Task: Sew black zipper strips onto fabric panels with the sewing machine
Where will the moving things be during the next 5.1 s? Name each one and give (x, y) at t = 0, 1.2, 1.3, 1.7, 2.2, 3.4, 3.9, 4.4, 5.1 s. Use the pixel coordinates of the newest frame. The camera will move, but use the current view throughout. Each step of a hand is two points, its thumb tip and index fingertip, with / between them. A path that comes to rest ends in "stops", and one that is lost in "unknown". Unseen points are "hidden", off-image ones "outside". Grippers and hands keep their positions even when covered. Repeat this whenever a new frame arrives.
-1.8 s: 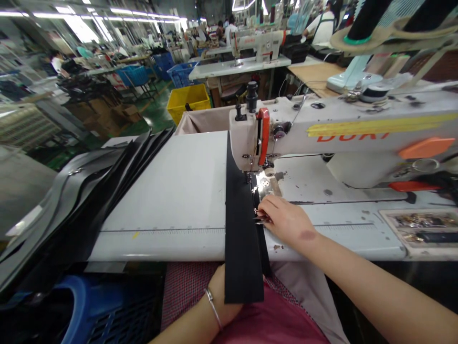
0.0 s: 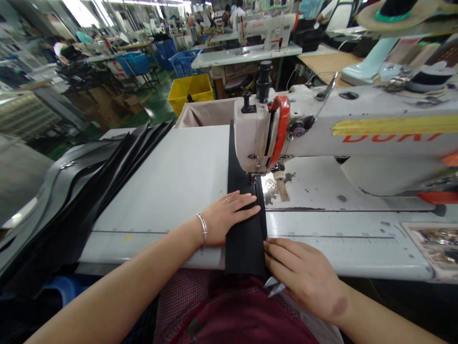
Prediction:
black fabric panel with zipper: (244, 196) (237, 173) (236, 169) (234, 158) stops
black fabric panel: hidden hidden hidden hidden hidden hidden hidden (192, 235) (205, 241)
black zipper strip: hidden hidden hidden hidden hidden hidden outside outside (268, 232)
metal thread snips: (275, 286) (269, 220) (267, 213) (265, 199) (264, 198) outside outside (455, 279) (269, 212)
left hand: (233, 232)/(262, 210) (256, 228)/(259, 205) (257, 220)/(259, 201) (258, 206)/(259, 193) (249, 206)/(252, 195) unknown
right hand: (278, 268)/(261, 258) (268, 213)/(259, 206) (266, 205)/(259, 200) (264, 195)/(259, 188) (265, 197)/(258, 186) outside outside outside/(376, 302) (268, 209)/(256, 198)

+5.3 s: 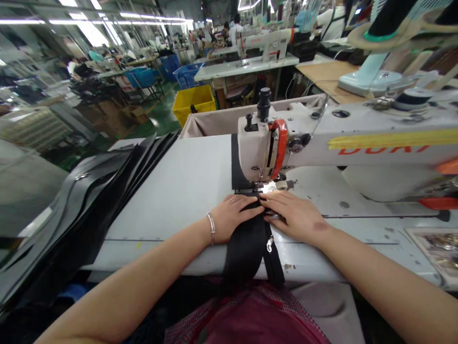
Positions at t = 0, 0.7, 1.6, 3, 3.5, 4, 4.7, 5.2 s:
black fabric panel: (245, 244) (243, 245) (237, 249) (229, 255) (248, 277) (248, 280) (250, 266) (251, 247)
black zipper strip: (271, 247) (269, 244) (267, 241) (266, 241) (272, 268) (272, 261) (271, 254) (270, 242)
metal thread snips: (272, 217) (274, 216) (271, 210) (275, 241) outside outside outside outside
left hand: (248, 228)/(264, 211) (246, 220)/(263, 209) (247, 217)/(262, 203) (168, 240)/(168, 225) (276, 324)/(280, 318) (224, 263)/(226, 242) (232, 302)/(270, 259) (238, 283)/(269, 245)
right hand: (269, 217)/(260, 203) (268, 217)/(261, 202) (269, 210)/(262, 199) (278, 241)/(272, 239) outside (292, 317)/(273, 303) outside/(274, 334) (301, 327)/(277, 311)

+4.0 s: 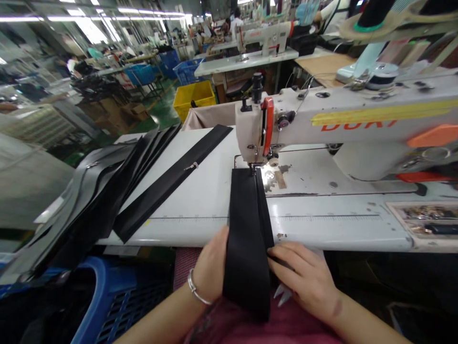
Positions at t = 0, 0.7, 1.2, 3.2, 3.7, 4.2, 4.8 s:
black fabric panel: (245, 247) (247, 236) (248, 220) (245, 216) (245, 217) (246, 212) (247, 205)
black zipper strip: (266, 229) (265, 222) (264, 213) (263, 217) (264, 222) (265, 222) (264, 206)
metal thread snips: (283, 293) (285, 290) (286, 288) (280, 269) (266, 205) (267, 185) (277, 256)
left hand: (224, 231)/(226, 216) (231, 264)/(264, 229) (237, 249)/(264, 218) (265, 280)/(262, 261) (257, 269)/(262, 249) unknown
right hand: (281, 271)/(266, 261) (286, 287)/(266, 281) (286, 270)/(269, 264) (278, 248)/(265, 245) (269, 201)/(272, 200) (267, 184)/(266, 176) (281, 245)/(262, 230)

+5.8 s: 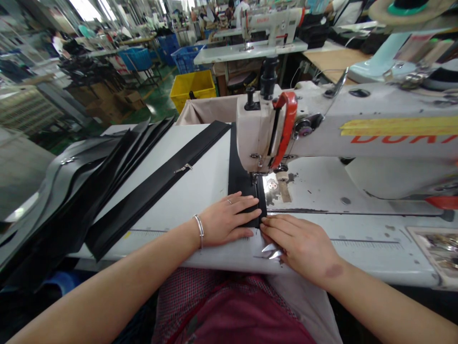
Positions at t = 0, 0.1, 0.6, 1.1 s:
black fabric panel: (241, 183) (240, 181) (238, 171) (236, 159)
black zipper strip: (261, 196) (261, 194) (258, 184) (257, 177)
metal thread snips: (273, 251) (271, 244) (269, 213) (266, 197)
left hand: (253, 236)/(262, 214) (253, 236)/(262, 214) (256, 219)/(259, 200) (258, 204)/(257, 190)
right hand: (277, 240)/(260, 229) (276, 234)/(260, 224) (270, 205)/(260, 198) (267, 193)/(262, 187)

